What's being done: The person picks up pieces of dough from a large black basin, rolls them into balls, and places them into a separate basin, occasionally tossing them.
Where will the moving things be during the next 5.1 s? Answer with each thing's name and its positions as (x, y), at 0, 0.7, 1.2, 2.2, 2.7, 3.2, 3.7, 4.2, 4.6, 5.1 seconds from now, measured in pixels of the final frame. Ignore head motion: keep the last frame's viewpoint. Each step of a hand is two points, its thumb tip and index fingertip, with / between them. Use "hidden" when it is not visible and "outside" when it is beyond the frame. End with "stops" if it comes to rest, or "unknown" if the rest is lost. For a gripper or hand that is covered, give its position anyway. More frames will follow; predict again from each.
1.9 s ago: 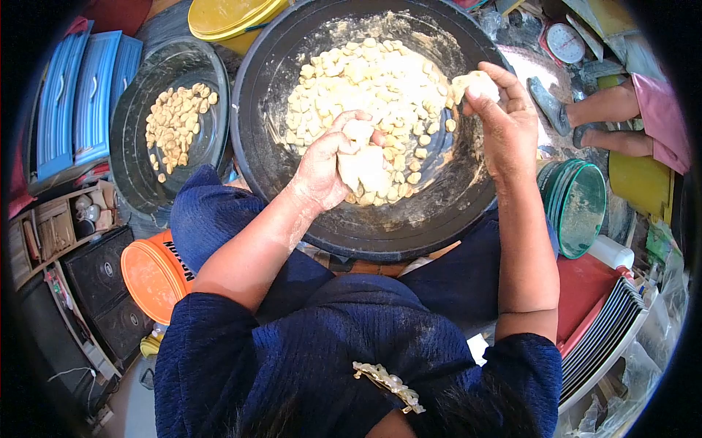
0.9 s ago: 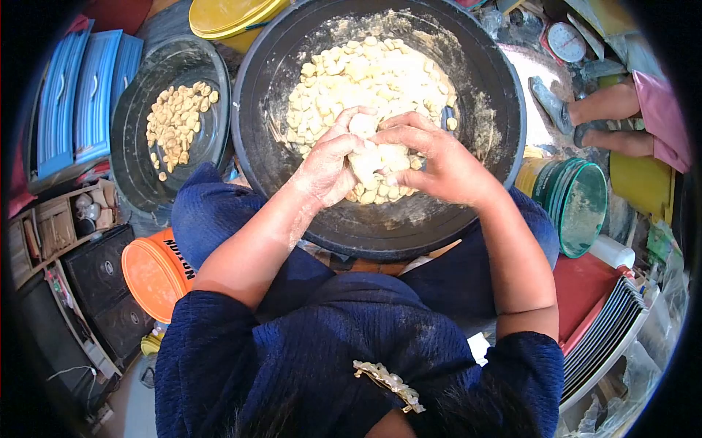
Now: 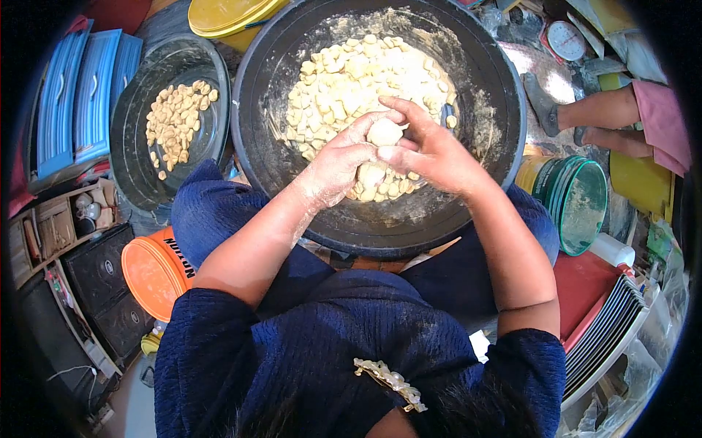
clump of dough pieces: (381, 142) (354, 133) hidden hidden hidden hidden hidden hidden hidden hidden
clump of dough pieces: hidden hidden hidden (355, 150) (389, 175) (403, 165) (398, 152) (391, 166) (393, 161) (379, 171)
left hand: (382, 148)/(396, 114) (362, 125)/(367, 118) (335, 140)/(338, 133) (348, 136)/(364, 119) (391, 173)/(396, 132) (404, 187)/(410, 129) (382, 161)/(396, 131) (381, 175)/(399, 142) (388, 180)/(399, 141) (369, 172)/(389, 134)
right hand: (387, 148)/(381, 108) (446, 88)/(440, 68) (410, 144)/(413, 133) (399, 130)/(393, 106) (443, 153)/(445, 136) (435, 146)/(429, 124) (482, 100)/(474, 89) (418, 143)/(413, 128) (416, 143)/(414, 123) (405, 198)/(401, 145)

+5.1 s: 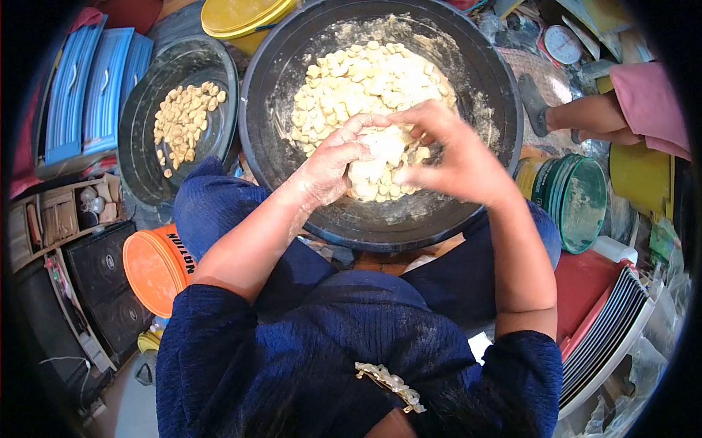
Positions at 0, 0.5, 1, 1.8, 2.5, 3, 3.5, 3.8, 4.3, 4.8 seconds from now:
clump of dough pieces: (378, 153) (376, 151) (367, 153) (348, 154) (355, 140) (368, 142) (375, 152) (376, 131) hidden hidden
left hand: (370, 153)/(388, 120) (378, 154)/(392, 130) (368, 140)/(378, 138) (342, 117)/(366, 106) (351, 122)/(371, 118) (375, 155)/(374, 125) (355, 116)/(355, 107) (354, 116)/(355, 102) (337, 129)/(351, 118) (344, 157)/(335, 137)
right hand: (403, 173)/(398, 123) (422, 123)/(403, 109) (415, 105)/(404, 96) (421, 102)/(426, 74) (470, 69)/(462, 53) (423, 92)/(423, 84) (383, 159)/(380, 132) (384, 128)/(384, 109) (415, 104)/(409, 87) (365, 159)/(361, 139)

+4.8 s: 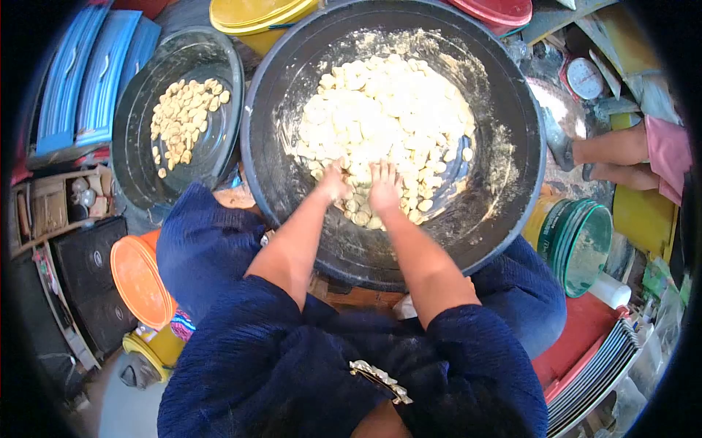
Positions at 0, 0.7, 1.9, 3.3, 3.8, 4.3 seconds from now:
clump of dough pieces: hidden (395, 155) (392, 174) (397, 185) (375, 171) (491, 131)
left hand: (353, 181)/(345, 158) (392, 146)/(405, 133) (394, 155)/(400, 141) (382, 188)/(396, 166) (336, 162)/(344, 150) (320, 159)/(323, 151)
right hand: (375, 185)/(373, 163) (416, 170)/(411, 135) (425, 188)/(429, 151) (424, 182)/(425, 161) (429, 181)/(419, 175) (519, 124)/(510, 103)

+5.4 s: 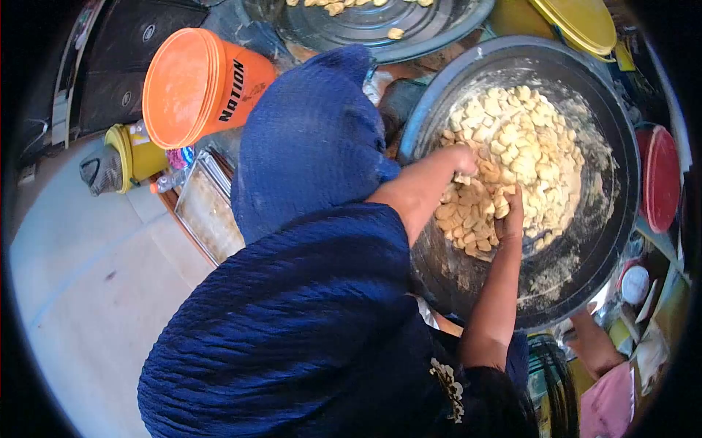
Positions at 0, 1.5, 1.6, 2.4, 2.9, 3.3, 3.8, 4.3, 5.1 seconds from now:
pile of floured dough pieces: (511, 162) (511, 162) (511, 162) (511, 162) (511, 162) (511, 162) (511, 162) (513, 171) (517, 181)
clump of dough pieces: hidden (560, 289) (583, 288) (558, 286) (560, 261) (565, 241) hidden hidden hidden
left hand: (467, 173)/(465, 164) (578, 261)/(555, 280) (577, 273)/(548, 284) (557, 298)/(563, 279) (559, 281)/(572, 261) (562, 259)/(570, 244) (506, 148)/(496, 146) (473, 155)/(449, 159) (494, 197)/(489, 200)
right hand: (507, 190)/(503, 178) (549, 292)/(583, 271) (580, 287)/(597, 272) (568, 297)/(576, 288) (593, 288)/(601, 270) (588, 285)/(604, 268) (551, 248)/(550, 241) (518, 222)/(498, 226) (509, 233)/(492, 237)

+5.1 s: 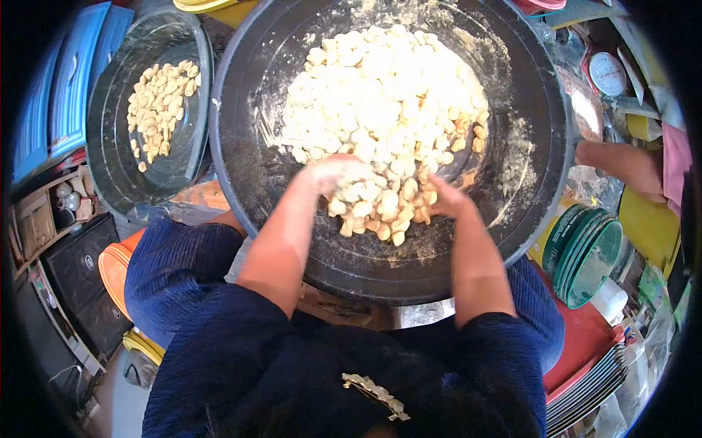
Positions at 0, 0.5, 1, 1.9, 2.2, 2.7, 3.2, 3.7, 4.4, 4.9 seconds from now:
pile of floured dough pieces: (384, 126) (390, 123) (385, 122) (386, 112) stops
clump of dough pieces: hidden hidden hidden (358, 206) (388, 210) (368, 243) (369, 280) (401, 259) (374, 259) (363, 260)
left hand: (366, 168)/(370, 171) (368, 182)/(371, 185) (332, 160)/(330, 160) (352, 163)/(358, 176) (362, 176)/(376, 184) (369, 212)/(381, 206) (375, 281)/(391, 236) (400, 241)/(409, 218) (387, 251)/(402, 204) (375, 235)/(394, 224)
right hand: (431, 170)/(428, 184) (420, 134)/(423, 125) (359, 212)/(352, 201) (372, 174)/(362, 183) (412, 188)/(399, 185) (386, 261)/(390, 238) (431, 257)/(443, 221) (532, 199)/(524, 184) (455, 228)/(454, 216) (432, 241)/(440, 207)

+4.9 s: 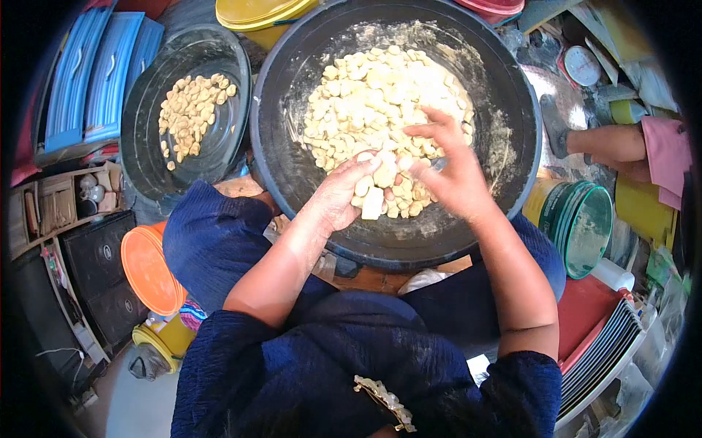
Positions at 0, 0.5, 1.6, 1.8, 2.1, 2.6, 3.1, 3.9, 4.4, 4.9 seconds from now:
pile of floured dough pieces: (386, 112) (386, 112) (389, 126) (386, 125) stops
clump of dough pieces: hidden hidden hidden hidden (340, 186) (374, 187) (352, 185) (367, 169) (375, 160) (373, 156)
left hand: (380, 160)/(393, 160) (378, 188)/(398, 153) (339, 162)/(333, 161) (332, 150)/(323, 152) (331, 142)/(334, 148) (367, 163)/(377, 164) (357, 169)/(367, 159) (348, 153)/(347, 148) (365, 159)/(368, 154) (366, 150)/(367, 148)
right hand: (416, 154)/(416, 130) (397, 184)/(388, 157) (411, 174)/(426, 183) (412, 164)/(408, 184) (357, 152)/(344, 163) (384, 171)/(380, 170) (388, 159)/(390, 147) (368, 195)/(372, 184) (393, 153)/(389, 145) (379, 157)/(375, 147)

